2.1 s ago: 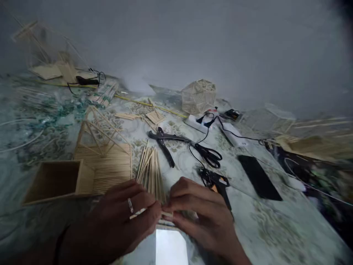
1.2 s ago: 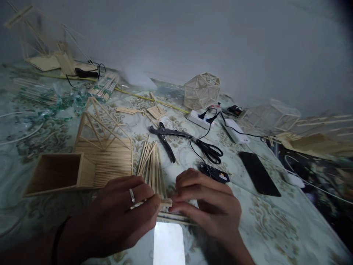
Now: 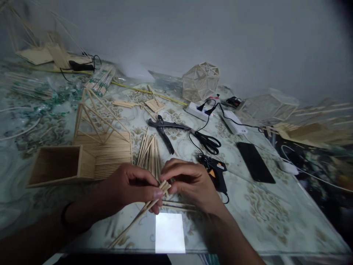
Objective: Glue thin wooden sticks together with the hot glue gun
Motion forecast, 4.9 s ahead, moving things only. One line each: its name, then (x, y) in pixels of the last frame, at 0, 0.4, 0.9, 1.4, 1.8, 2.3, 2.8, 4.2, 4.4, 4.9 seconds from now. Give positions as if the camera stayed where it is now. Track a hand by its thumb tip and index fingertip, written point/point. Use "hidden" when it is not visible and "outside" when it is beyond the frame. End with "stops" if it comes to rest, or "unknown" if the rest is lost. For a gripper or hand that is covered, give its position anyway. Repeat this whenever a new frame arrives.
glued pair of thin wooden sticks: (141, 213) (141, 217) (138, 217) (138, 210) (141, 203) (143, 201) (144, 200) (156, 213) (161, 218) (166, 216)
left hand: (164, 193)/(158, 205) (165, 198)/(161, 207) (164, 199)/(157, 207) (163, 196)/(155, 200) (161, 187)/(157, 193) (160, 187)/(158, 188) (159, 188)/(161, 189) (159, 183)/(168, 186) (158, 182)/(166, 190) (151, 170)/(155, 177)
right hand: (163, 194)/(160, 180) (164, 195)/(160, 188) (165, 190)/(168, 189) (182, 160)/(179, 167) (189, 155)/(189, 170) (184, 149)/(177, 148) (188, 146)/(186, 158) (163, 173)/(165, 180) (164, 172)/(164, 183) (174, 168)/(171, 175)

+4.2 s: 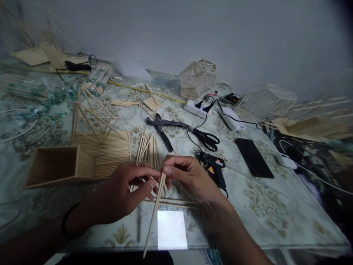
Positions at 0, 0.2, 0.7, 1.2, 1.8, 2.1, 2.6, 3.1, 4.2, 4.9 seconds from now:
glued pair of thin wooden sticks: (155, 211) (160, 215) (164, 213) (138, 204) (136, 210) (138, 209) (138, 207) (135, 207) (130, 210) (139, 209)
left hand: (157, 181)/(166, 184) (157, 180)/(164, 188) (149, 168)/(154, 175) (157, 177)/(158, 185) (156, 182)/(151, 193) (157, 184)/(149, 194) (156, 181)/(151, 190) (154, 182)/(147, 191) (154, 178)/(145, 187) (158, 179)/(153, 186)
right hand: (160, 171)/(163, 177) (161, 170)/(162, 181) (171, 166)/(169, 173) (152, 169)/(156, 176) (155, 174)/(153, 169) (173, 156)/(171, 162) (152, 181)/(157, 179) (169, 157)/(166, 163) (161, 166)/(159, 173) (179, 150)/(177, 152)

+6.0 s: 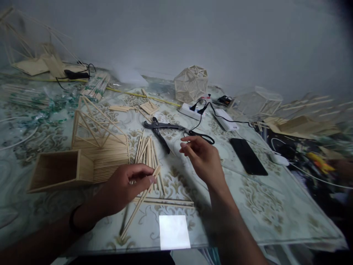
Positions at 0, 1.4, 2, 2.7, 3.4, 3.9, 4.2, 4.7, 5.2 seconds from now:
glued pair of thin wooden sticks: (142, 200) (136, 199) (147, 211) (147, 208) (132, 198) (133, 200) (133, 193) (150, 187) (156, 179)
left hand: (155, 179)/(156, 182) (149, 172)/(151, 173) (142, 164)/(131, 180) (144, 165)/(153, 163) (152, 174)/(149, 185) (152, 174)/(151, 183) (152, 172)/(149, 183) (154, 182)/(151, 188) (156, 192)/(150, 190)
right hand: (181, 143)/(180, 145) (156, 174)/(154, 168) (166, 172)/(164, 168) (163, 169)/(161, 166) (150, 180)/(153, 173) (149, 170)/(155, 177) (153, 166)/(153, 171) (163, 159)/(168, 166) (172, 151)/(173, 157)

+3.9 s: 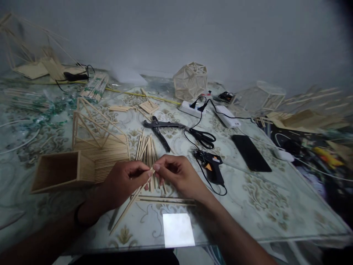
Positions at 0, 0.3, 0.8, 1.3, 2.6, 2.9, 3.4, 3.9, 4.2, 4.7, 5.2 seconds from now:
glued pair of thin wooden sticks: (133, 198) (133, 191) (150, 185) (156, 177) (162, 182) (161, 181) (162, 184) (162, 181) (162, 182) (173, 189) (149, 211)
left hand: (152, 172)/(151, 182) (152, 171)/(149, 181) (154, 180)/(152, 187) (156, 190)/(151, 189) (156, 195)/(151, 195) (156, 194)/(150, 196) (157, 196)/(151, 199) (157, 193)/(151, 197) (159, 196)/(154, 196) (154, 183)/(152, 186) (131, 211)/(143, 209)
right hand: (149, 169)/(155, 175) (152, 165)/(153, 170) (162, 157)/(168, 164) (171, 149)/(173, 155) (186, 153)/(180, 155) (186, 154)/(178, 156) (186, 156)/(179, 158) (192, 151)/(170, 153) (185, 150)/(173, 157) (160, 162)/(159, 177) (163, 211)/(160, 216)

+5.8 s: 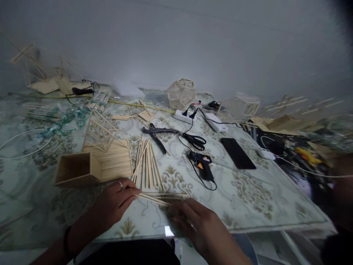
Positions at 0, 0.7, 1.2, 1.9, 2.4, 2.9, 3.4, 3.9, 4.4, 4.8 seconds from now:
glued pair of thin wooden sticks: (156, 200) (155, 196) (157, 195) (159, 196) (159, 196) (159, 195) (161, 194) stops
right hand: (178, 216)/(170, 212) (168, 196)/(163, 200) (175, 195)/(169, 196) (183, 198)/(179, 196) (182, 198)/(179, 196) (183, 195)/(180, 193) (186, 194)/(182, 192) (187, 190)/(189, 193) (192, 191)/(193, 190) (193, 194)/(193, 190)

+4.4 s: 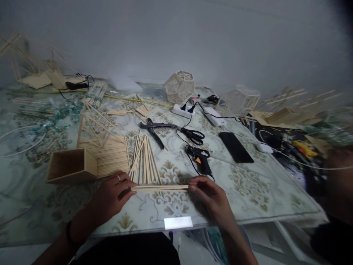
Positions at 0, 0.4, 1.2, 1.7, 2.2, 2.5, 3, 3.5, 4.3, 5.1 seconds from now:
glued pair of thin wooden sticks: (160, 188) (161, 189) (159, 188) (159, 189) (159, 191) (157, 190) (160, 190) (153, 195) (143, 176) (153, 169)
left hand: (131, 188)/(136, 188) (132, 187)/(135, 191) (129, 184)/(129, 190) (131, 187)/(136, 186) (133, 189)/(137, 191) (132, 189)/(136, 189) (133, 189)/(136, 191) (151, 199)/(152, 199) (146, 178)/(142, 182) (143, 174)/(139, 180)
right hand: (189, 185)/(190, 184) (191, 188)/(191, 184) (185, 189)/(185, 193) (187, 189)/(187, 192) (184, 191)/(183, 196) (182, 189)/(182, 192) (186, 191)/(186, 190) (164, 189)/(166, 191) (148, 170)/(150, 174) (174, 154)/(171, 159)

